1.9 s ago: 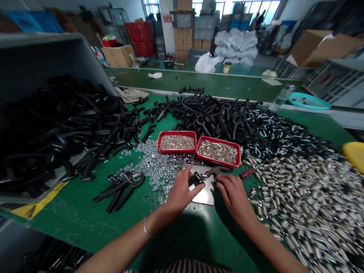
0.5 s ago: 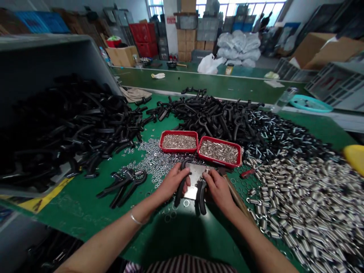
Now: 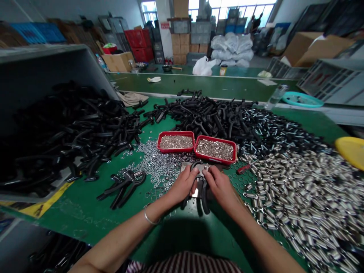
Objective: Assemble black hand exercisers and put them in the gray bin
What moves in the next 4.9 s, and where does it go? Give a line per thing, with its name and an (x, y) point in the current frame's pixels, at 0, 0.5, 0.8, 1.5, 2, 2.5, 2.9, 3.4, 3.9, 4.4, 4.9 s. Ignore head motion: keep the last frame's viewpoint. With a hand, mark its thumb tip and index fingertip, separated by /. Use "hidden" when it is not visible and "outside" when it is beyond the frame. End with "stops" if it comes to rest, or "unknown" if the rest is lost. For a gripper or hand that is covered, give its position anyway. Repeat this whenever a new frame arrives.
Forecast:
black hand exerciser: (203, 190) (201, 183) (200, 182) (201, 181) (197, 179) (197, 179) (197, 179) (197, 179) (196, 180) (198, 181) (198, 182)
black hooked exerciser handle: (189, 186) (192, 172) (192, 171) (193, 172) (189, 176) (189, 176) (189, 176) (189, 176) (184, 176) hidden hidden
wooden-handled hammer: (227, 181) (227, 181) (227, 181) (227, 181) (227, 181) (227, 181) (227, 181) (229, 186) (230, 190) (231, 193) (226, 177)
left hand: (198, 169)/(198, 176) (198, 169)/(199, 170) (198, 179)/(195, 173) (198, 173)/(194, 170) (205, 146)/(207, 146) (205, 145)/(206, 145) (205, 144)/(206, 144) (184, 158)/(184, 160) (191, 169)/(189, 171) (197, 171)/(194, 173) (199, 173)/(197, 175)
right hand: (205, 172)/(205, 177) (204, 169)/(204, 172) (202, 174)/(200, 176) (207, 160)/(205, 159) (214, 151)/(212, 150) (217, 147)/(215, 148) (218, 145)/(217, 146) (208, 168)/(207, 170) (206, 166)/(206, 168) (219, 178)/(224, 176) (222, 177)/(222, 175)

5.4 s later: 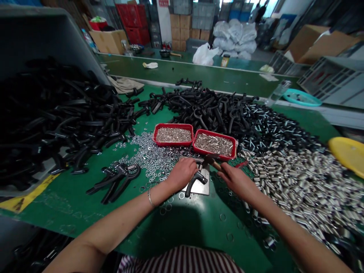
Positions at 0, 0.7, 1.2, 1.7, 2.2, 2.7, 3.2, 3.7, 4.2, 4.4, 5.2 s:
black hand exerciser: (197, 177) (198, 174) (198, 174) (197, 178) (196, 174) (191, 173) stops
wooden-handled hammer: (226, 174) (229, 175) (220, 182) (249, 197) (259, 201) stops
red-handled screwdriver: (242, 165) (242, 165) (242, 165) (242, 165) (260, 155) (210, 155) (207, 154) (195, 155) (218, 181) stops
left hand: (198, 167)/(195, 170) (200, 178)/(196, 163) (197, 179)/(189, 155) (188, 168)/(188, 160) (193, 173)/(192, 165) (189, 176)/(189, 165) (189, 176)/(189, 165) (191, 175)/(190, 165) (176, 143)/(179, 142) (165, 132)/(167, 134) (168, 131)/(169, 131)
right hand: (219, 173)/(219, 174) (223, 178)/(218, 166) (212, 180)/(208, 173) (245, 174)/(240, 168) (253, 158)/(255, 156) (203, 157)/(205, 156) (200, 155)/(204, 155) (190, 159)/(194, 158) (220, 169)/(220, 164) (200, 146)/(199, 147) (185, 130)/(184, 132)

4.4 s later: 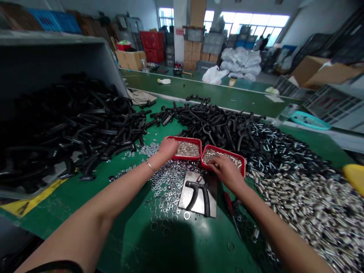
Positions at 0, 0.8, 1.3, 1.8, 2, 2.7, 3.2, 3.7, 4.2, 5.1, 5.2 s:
black hand exerciser: (198, 193) (198, 193) (200, 191) (202, 192) (202, 193) (198, 192) (199, 191) (199, 191) (199, 193) (202, 200) (202, 200)
wooden-handled hammer: (271, 231) (271, 231) (271, 231) (271, 231) (271, 231) (271, 231) (267, 224) (240, 200) (229, 208) (245, 222) (245, 223)
left hand: (175, 145)/(176, 147) (178, 145)/(179, 145) (200, 185)/(198, 186) (202, 188)/(200, 186) (199, 187)/(202, 185) (182, 148)/(183, 149) (177, 145)/(178, 145) (187, 157)/(190, 156) (196, 168)/(198, 170) (203, 180)/(202, 181) (203, 181)/(202, 182)
right hand: (210, 164)/(209, 165) (194, 145)/(192, 146) (217, 194)/(219, 196) (215, 194)/(216, 195) (208, 187)/(208, 189) (205, 189)/(201, 188) (262, 226)/(268, 225) (231, 200)/(228, 207) (222, 198)/(222, 210) (240, 207)/(231, 213) (239, 208)/(230, 213)

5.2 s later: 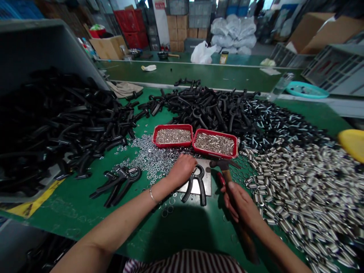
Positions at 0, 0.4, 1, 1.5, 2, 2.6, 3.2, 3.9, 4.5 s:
black hand exerciser: (196, 182) (197, 181) (197, 183) (169, 181) (127, 187) (131, 187) stops
wooden-handled hammer: (233, 196) (227, 181) (216, 180) (232, 189) (231, 190) (246, 206) stops
steel coil spring: hidden hidden hidden hidden hidden hidden (243, 155) (219, 163) (217, 160)
left hand: (196, 165)/(195, 166) (198, 177)/(197, 172) (192, 183)/(191, 180) (161, 182)/(160, 178) (134, 167)/(136, 165) (151, 153)/(151, 151) (201, 164)/(204, 163) (214, 175)/(217, 173) (217, 176)/(219, 177)
right hand: (229, 184)/(222, 190) (224, 176)/(221, 185) (211, 175)/(215, 184) (229, 190)/(230, 183) (232, 187)/(230, 178) (251, 164)/(252, 165) (242, 152)/(242, 156) (222, 157)/(216, 161) (214, 164)/(215, 160)

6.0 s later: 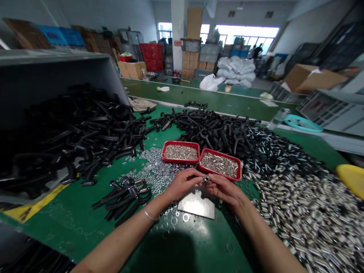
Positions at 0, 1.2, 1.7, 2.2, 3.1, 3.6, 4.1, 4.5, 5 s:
steel coil spring: (205, 179) (202, 173) (217, 179) (213, 190) (214, 193) (210, 196) (198, 171) stops
black plastic exerciser handle: hidden hidden hidden (132, 150) (200, 199) (203, 206) (200, 185) (197, 183) (197, 188)
left hand: (203, 179)/(206, 178) (192, 178)/(196, 175) (134, 153)/(134, 154) (136, 148)/(133, 147) (209, 204)/(209, 193) (212, 200)/(208, 201) (207, 173)/(206, 177) (201, 173)/(204, 175) (200, 174)/(202, 176)
right hand: (209, 177)/(207, 180) (203, 171)/(204, 169) (215, 176)/(216, 177) (212, 189)/(213, 188) (215, 191)/(215, 189) (216, 194)/(214, 194) (242, 197)/(241, 201) (222, 180)/(220, 178) (205, 184)/(205, 182)

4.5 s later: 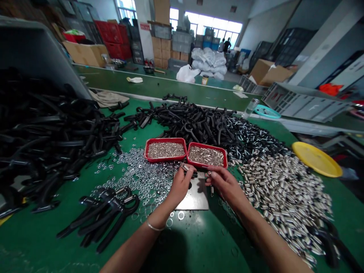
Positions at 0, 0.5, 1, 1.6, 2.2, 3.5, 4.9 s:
steel coil spring: (185, 168) (186, 169) (179, 162) (178, 163) (186, 167) (187, 169) (195, 180)
black plastic exerciser handle: (189, 179) (190, 185) (186, 180) (186, 180) (190, 183) (192, 183) (199, 196)
left hand: (192, 169)/(195, 170) (192, 170)/(193, 171) (187, 164)/(190, 167) (186, 163)/(189, 168) (194, 168)/(195, 171) (193, 170)/(194, 172) (201, 181)/(199, 185)
right hand: (214, 172)/(210, 170) (198, 179)/(197, 177) (224, 168)/(220, 163) (237, 161)/(237, 157) (201, 184)/(202, 180) (194, 183)/(194, 187) (202, 197)/(201, 204)

